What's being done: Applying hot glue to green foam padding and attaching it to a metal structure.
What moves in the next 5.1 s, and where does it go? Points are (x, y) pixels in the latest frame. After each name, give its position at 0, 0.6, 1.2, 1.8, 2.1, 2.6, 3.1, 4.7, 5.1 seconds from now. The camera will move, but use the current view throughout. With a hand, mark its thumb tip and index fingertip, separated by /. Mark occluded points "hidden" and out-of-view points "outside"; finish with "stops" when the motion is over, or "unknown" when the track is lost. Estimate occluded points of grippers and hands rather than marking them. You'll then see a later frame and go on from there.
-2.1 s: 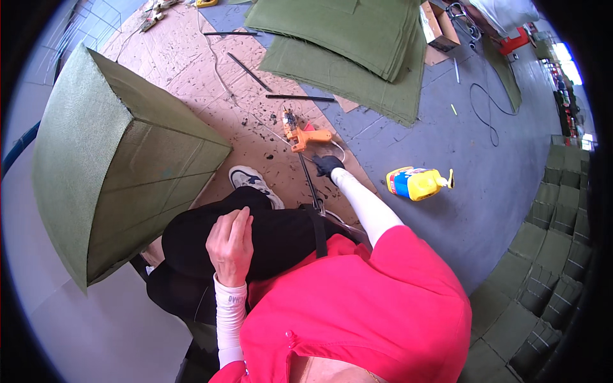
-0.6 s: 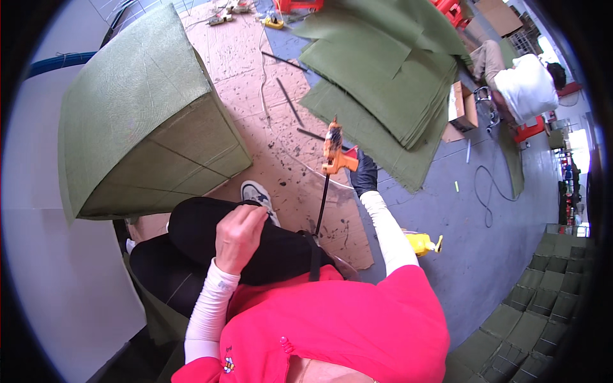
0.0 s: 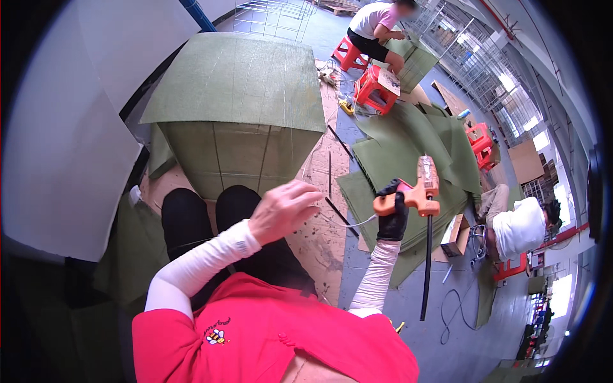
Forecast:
orange hot glue gun: (423, 190) (369, 174) (357, 145) (389, 183) (381, 190) (376, 195) (363, 193) (362, 181) (365, 179)
green fabric-covered wire box frame: (235, 139) (235, 139) (248, 143) (282, 154) stops
green padding sheet: (239, 81) (239, 81) (246, 84) (254, 89) (254, 89) (254, 89) (262, 92) (240, 96) (228, 108)
left hand: (314, 207)/(318, 194) (128, 149)/(146, 139) (155, 157)/(174, 149) (275, 146)/(268, 109) (346, 150)/(347, 115) (338, 154)/(340, 119) (333, 136)/(334, 130) (310, 113)/(307, 110) (310, 113)/(303, 112)
right hand: (395, 196)/(391, 184) (360, 187)/(355, 177) (351, 156)/(348, 149) (365, 193)/(373, 185) (358, 207)/(361, 200) (352, 216)/(353, 208) (348, 211)/(351, 195) (344, 202)/(348, 193) (349, 204)/(355, 193)

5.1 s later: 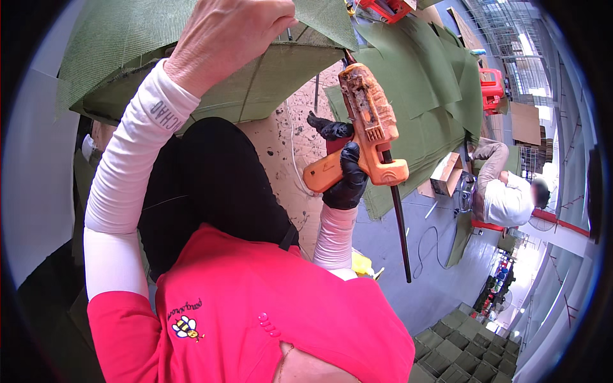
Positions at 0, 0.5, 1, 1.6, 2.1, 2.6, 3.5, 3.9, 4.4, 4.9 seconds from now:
orange hot glue gun: (370, 126) (365, 126) (366, 124) (372, 126) (363, 125) (362, 125) (338, 123) (334, 122) (339, 121) (326, 120)
left hand: (290, 21)/(277, 19) (289, 20)/(277, 19) (290, 19)/(276, 20) (291, 19)/(274, 22) (290, 18)/(271, 22) (286, 19)/(268, 23) (259, 22)/(264, 16) (249, 21)/(256, 14) (233, 21)/(238, 15) (219, 21)/(221, 18)
right hand: (341, 157)/(351, 139) (335, 157)/(338, 139) (338, 155)/(341, 138) (342, 151)/(339, 133) (330, 154)/(326, 136) (333, 153)/(319, 138) (311, 162)/(303, 145) (305, 161)/(297, 141) (309, 158)/(306, 140) (300, 157)/(295, 137)

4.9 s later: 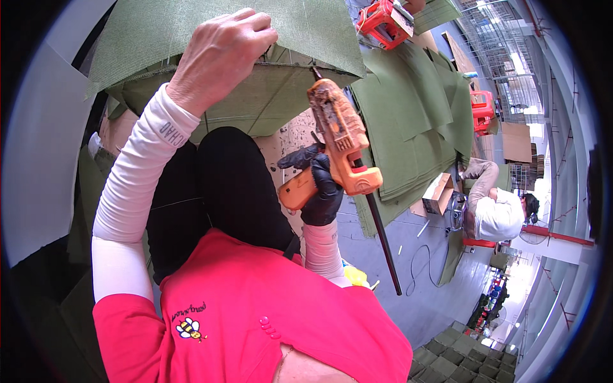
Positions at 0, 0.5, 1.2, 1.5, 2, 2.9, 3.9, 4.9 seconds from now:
orange hot glue gun: (339, 137) (345, 134) (332, 133) (316, 132) (339, 130) (312, 129) (313, 127) (288, 126)
green padding sheet: (182, 24) (180, 19) (180, 17) (182, 14) (198, 8) (207, 6) (210, 3) (213, 4)
left hand: (259, 40)/(261, 37) (251, 40)/(255, 36) (241, 39)/(247, 33) (237, 39)/(237, 40) (235, 40)/(243, 35) (235, 42)/(240, 40) (225, 41)/(230, 39) (221, 46)/(221, 46)
right hand: (316, 168)/(310, 150) (318, 160)/(313, 143) (305, 164)/(300, 145) (296, 164)/(294, 148) (311, 158)/(305, 145) (293, 164)/(292, 149) (280, 163)/(279, 146) (271, 164)/(265, 156)

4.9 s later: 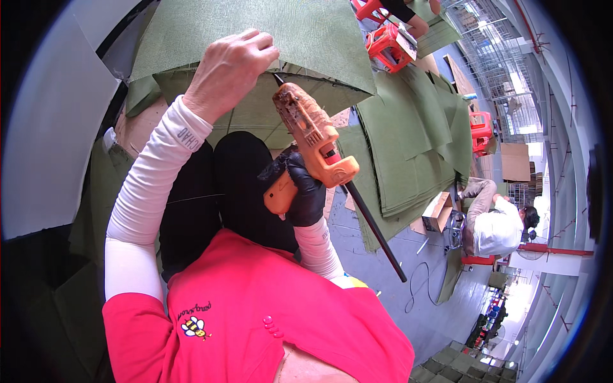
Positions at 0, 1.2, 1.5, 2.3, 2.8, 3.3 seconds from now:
orange hot glue gun: (309, 135) (302, 131) (359, 168) (397, 180) (395, 185) (406, 169)
green padding sheet: (249, 19) (250, 27) (253, 31) (267, 29) stops
left hand: (262, 58)/(262, 57) (200, 53)/(210, 47) (192, 72)/(204, 62) (398, 96)/(389, 60) (392, 109)/(378, 61) (351, 116)/(339, 66)
right hand: (292, 167)/(286, 161) (287, 165)/(279, 158) (343, 192)/(330, 179) (382, 194)/(372, 182) (382, 199)/(373, 186) (387, 181)/(382, 165)

